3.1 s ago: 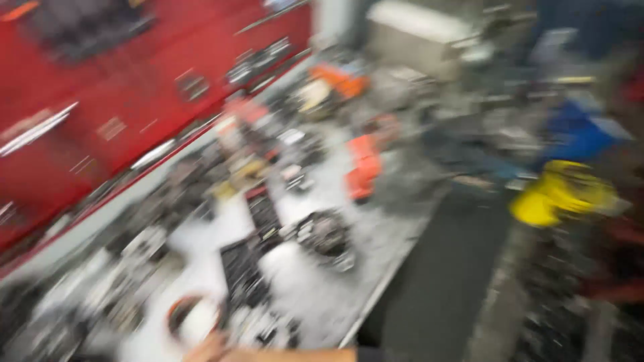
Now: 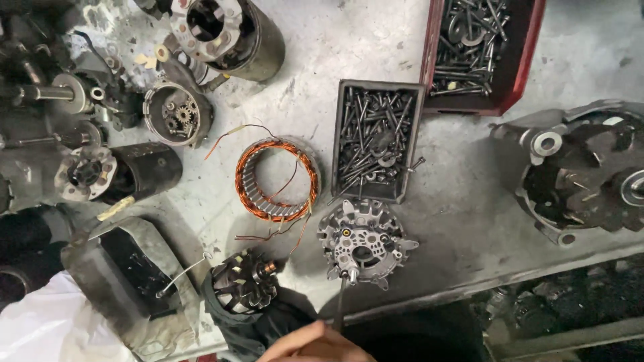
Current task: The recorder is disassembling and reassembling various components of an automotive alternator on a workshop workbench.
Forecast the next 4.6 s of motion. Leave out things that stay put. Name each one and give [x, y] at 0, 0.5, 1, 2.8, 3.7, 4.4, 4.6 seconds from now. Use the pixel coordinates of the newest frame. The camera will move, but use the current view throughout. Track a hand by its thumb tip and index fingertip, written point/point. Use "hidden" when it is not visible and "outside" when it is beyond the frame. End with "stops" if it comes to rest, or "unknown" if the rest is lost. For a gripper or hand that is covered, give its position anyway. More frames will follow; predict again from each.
silver alternator rear housing with rectifier: [362, 244] [362, 244] [362, 244] [355, 227] [331, 252] [324, 248] [325, 252]

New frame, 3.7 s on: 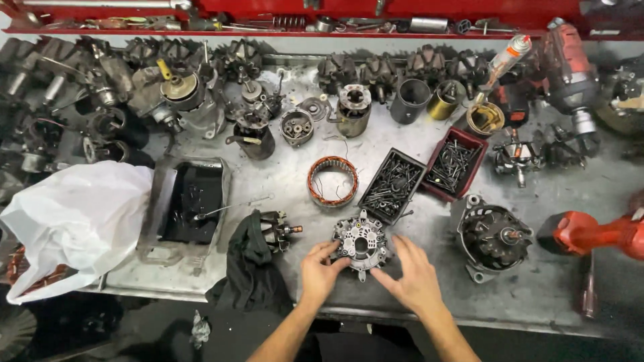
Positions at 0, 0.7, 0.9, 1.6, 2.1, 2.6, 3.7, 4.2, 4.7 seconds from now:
left hand: [347, 260]/[338, 240] [330, 247]/[332, 225] [342, 250]/[349, 218] [343, 255]/[348, 224] [343, 254]/[351, 221] [344, 253]/[348, 220] [347, 257]/[351, 225] [348, 259]/[353, 228] [339, 260]/[334, 236]
right hand: [377, 267]/[397, 236] [359, 255]/[377, 227] [358, 256]/[377, 227] [360, 257]/[384, 225] [359, 256]/[374, 222] [360, 257]/[378, 227] [363, 255]/[379, 226] [364, 256]/[379, 227] [387, 269]/[402, 249]

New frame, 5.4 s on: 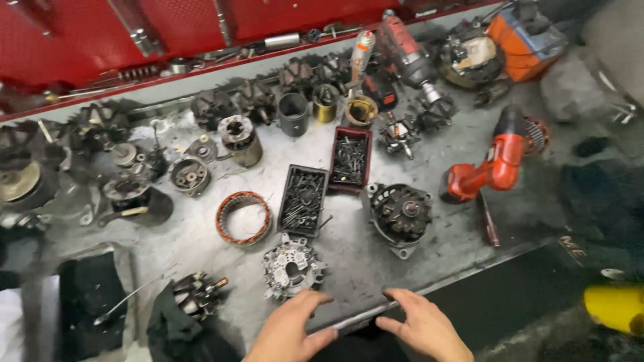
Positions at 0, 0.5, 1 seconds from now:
right hand: [380, 324]/[384, 290] [421, 253]/[428, 231] [414, 281]/[408, 273]

